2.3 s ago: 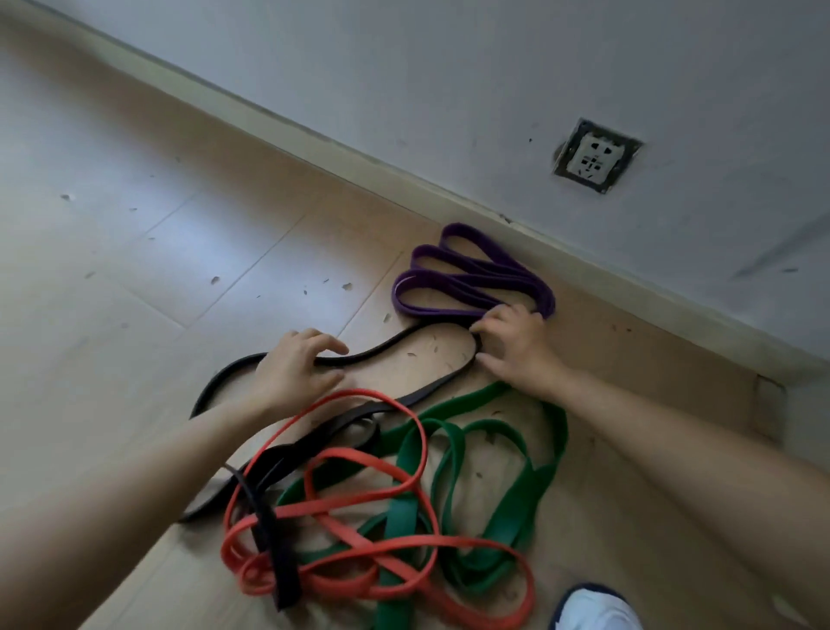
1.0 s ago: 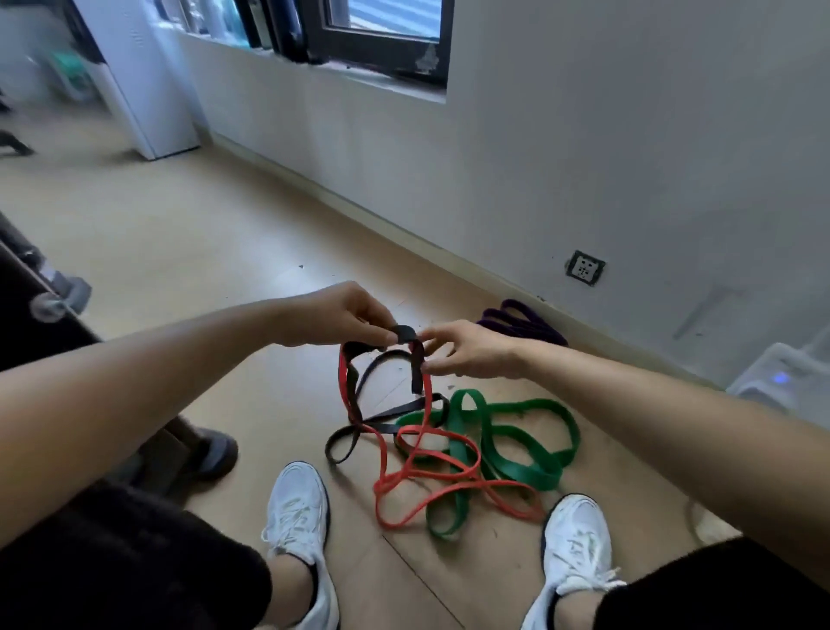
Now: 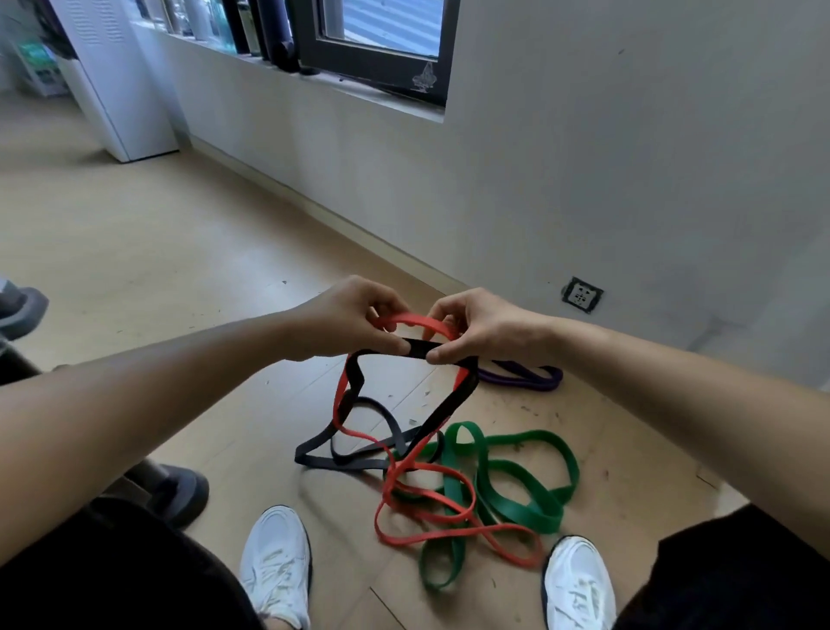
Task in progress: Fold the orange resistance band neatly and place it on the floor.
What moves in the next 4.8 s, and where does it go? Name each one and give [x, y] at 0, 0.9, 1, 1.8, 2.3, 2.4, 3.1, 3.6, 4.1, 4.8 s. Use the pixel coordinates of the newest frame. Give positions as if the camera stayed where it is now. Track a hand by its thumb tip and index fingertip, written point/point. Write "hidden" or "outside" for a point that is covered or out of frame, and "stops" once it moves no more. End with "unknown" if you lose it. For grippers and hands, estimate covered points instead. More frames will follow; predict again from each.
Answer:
orange resistance band: [409, 457] [462, 364] [469, 368] [440, 328] [496, 365] [484, 361] [464, 332] [442, 311] [450, 349] [485, 358]
black resistance band: [383, 442] [448, 457] stops
left hand: [408, 345]/[413, 326] [496, 330]/[507, 322] [497, 335]/[503, 333] [435, 347]/[432, 355] [545, 265]/[544, 260] [539, 258]/[544, 258] [492, 273]/[514, 298] [480, 263]/[492, 257] [496, 261]/[506, 253] [503, 320]/[503, 336]
right hand: [427, 358]/[429, 344] [567, 140]/[555, 147] [592, 141]/[580, 148] [622, 211]/[610, 199] [573, 218]/[555, 205] [560, 226]/[542, 212] [654, 167]/[646, 153] [646, 219]/[636, 205] [501, 278]/[489, 262] [628, 160]/[613, 163]

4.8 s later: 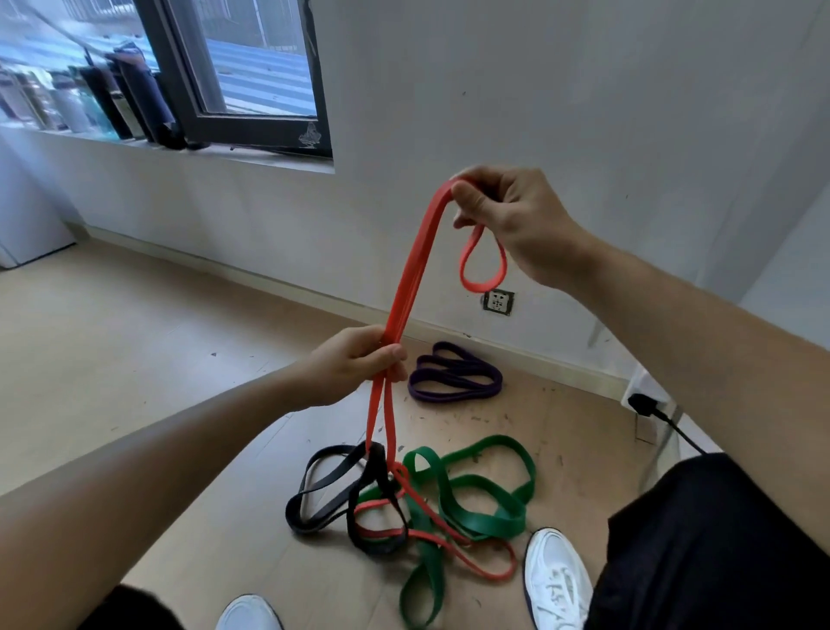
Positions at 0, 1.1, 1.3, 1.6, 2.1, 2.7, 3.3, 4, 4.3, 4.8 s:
orange resistance band: [386, 390] [330, 343] [319, 345] [313, 357] [339, 358] [348, 381] [352, 377] [407, 262] [410, 255] [409, 267]
left hand: [400, 349]/[405, 364] [357, 288]/[354, 273] [347, 282]/[345, 273] [347, 299]/[350, 319] [360, 314]/[366, 317] [358, 305]/[354, 294] [370, 324]/[371, 314] [391, 335]/[397, 332] [368, 308]/[377, 303] [333, 276]/[342, 277]
right hand: [456, 194]/[445, 199] [501, 276]/[492, 281] [492, 290]/[484, 300] [497, 267]/[486, 272] [504, 274]/[494, 277] [437, 343]/[412, 309] [377, 295]/[378, 298] [480, 149]/[469, 154] [519, 188]/[511, 200] [502, 265]/[492, 283]

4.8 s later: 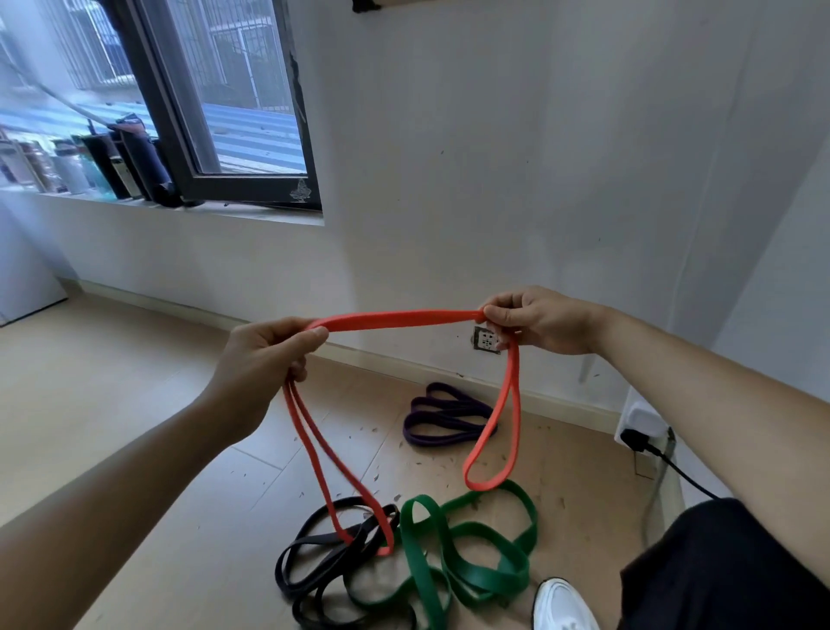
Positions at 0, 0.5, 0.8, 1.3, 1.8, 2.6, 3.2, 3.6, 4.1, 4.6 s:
orange resistance band: [396, 320] [379, 323] [371, 304] [377, 351] [390, 351] [374, 358] [366, 291] [397, 249] [394, 329] [387, 344]
left hand: [322, 334]/[331, 333] [314, 321]/[328, 325] [320, 333]/[336, 335] [307, 361]/[322, 370] [327, 383]/[333, 381] [353, 358]/[361, 345] [344, 357]/[350, 368] [335, 326]/[358, 327] [340, 350]/[340, 341] [337, 366]/[327, 350]
right hand: [484, 313]/[476, 329] [460, 373]/[452, 384] [421, 366]/[406, 374] [438, 349]/[435, 366] [451, 345]/[448, 361] [383, 397]/[366, 390] [385, 282]/[375, 295] [439, 261]/[431, 275] [443, 335]/[432, 341] [439, 359]/[435, 363]

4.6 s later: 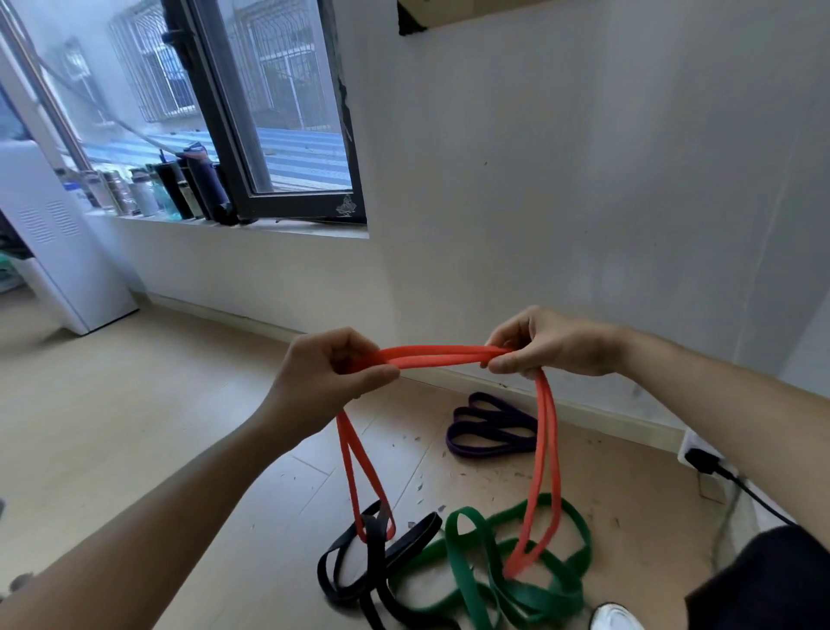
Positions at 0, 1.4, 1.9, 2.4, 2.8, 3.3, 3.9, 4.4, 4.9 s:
orange resistance band: [441, 355] [463, 449] [482, 486] [487, 487] [483, 488] [465, 472] [462, 491] [467, 487] [454, 493]
black resistance band: [373, 561] [373, 561] [397, 555] [386, 553] [382, 544] [359, 531] [376, 548] [383, 537] [401, 548]
left hand: [394, 375]/[384, 360] [379, 523]/[396, 503] [416, 604]/[397, 577] [385, 587]/[371, 578] [387, 511]/[385, 523] [307, 484]/[306, 490] [349, 494]/[354, 502] [363, 471]/[355, 464] [399, 507]/[404, 489]
right hand: [492, 370]/[487, 373] [468, 443]/[460, 439] [483, 468]/[485, 468] [487, 468]/[488, 469] [483, 461]/[483, 461] [468, 447]/[476, 449] [461, 460]/[466, 460] [466, 463]/[471, 471] [463, 442]/[465, 451]

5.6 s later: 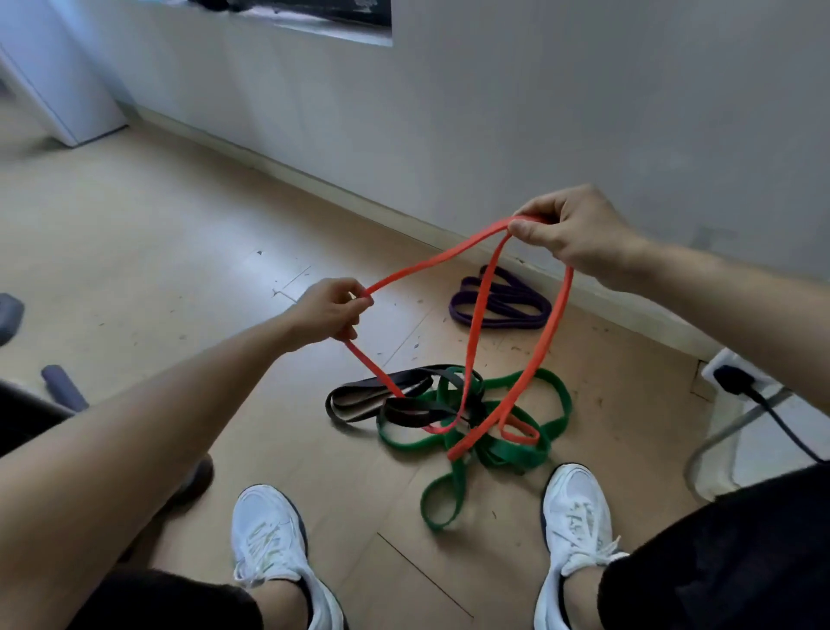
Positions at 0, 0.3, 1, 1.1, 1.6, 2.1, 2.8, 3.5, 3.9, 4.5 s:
orange resistance band: [486, 279] [468, 236] [459, 292] [468, 289] [484, 119] [507, 228] [583, 173] [519, 246] [579, 229] [633, 237]
left hand: [367, 300]/[367, 307] [322, 240]/[323, 248] [450, 219]/[462, 206] [458, 208]/[466, 206] [435, 182]/[453, 178] [442, 126]/[454, 121] [413, 166]/[440, 175] [445, 189]/[462, 182] [425, 229]/[443, 226] [364, 181]/[392, 173]
right hand: [510, 225]/[504, 225] [494, 227]/[489, 226] [459, 185]/[451, 186] [472, 180]/[463, 179] [520, 91]/[509, 90] [474, 200]/[463, 200] [574, 44]/[552, 66] [490, 129]/[480, 144] [582, 34]/[568, 54] [621, 91]/[606, 110]

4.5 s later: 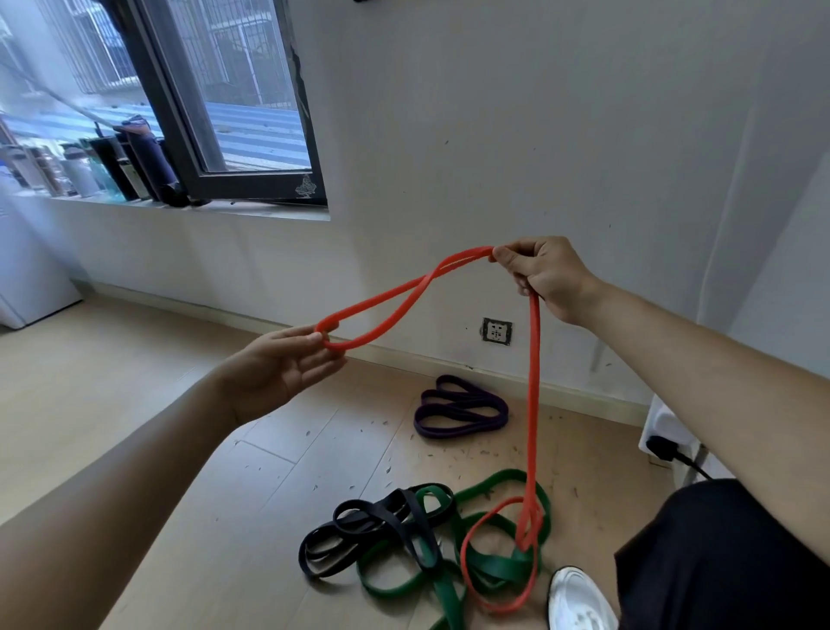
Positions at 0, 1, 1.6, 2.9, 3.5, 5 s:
orange resistance band: [533, 351] [514, 375] [476, 386] [436, 373] [394, 274] [423, 323]
left hand: [319, 342]/[340, 331] [328, 363]/[334, 379] [420, 322]/[426, 330] [397, 320]/[400, 327] [318, 289]/[332, 297] [417, 351]/[421, 354]
right hand: [496, 253]/[490, 264] [467, 270]/[459, 278] [424, 313]/[420, 320] [409, 333]/[400, 321] [425, 297]/[420, 292] [540, 206]/[532, 188]

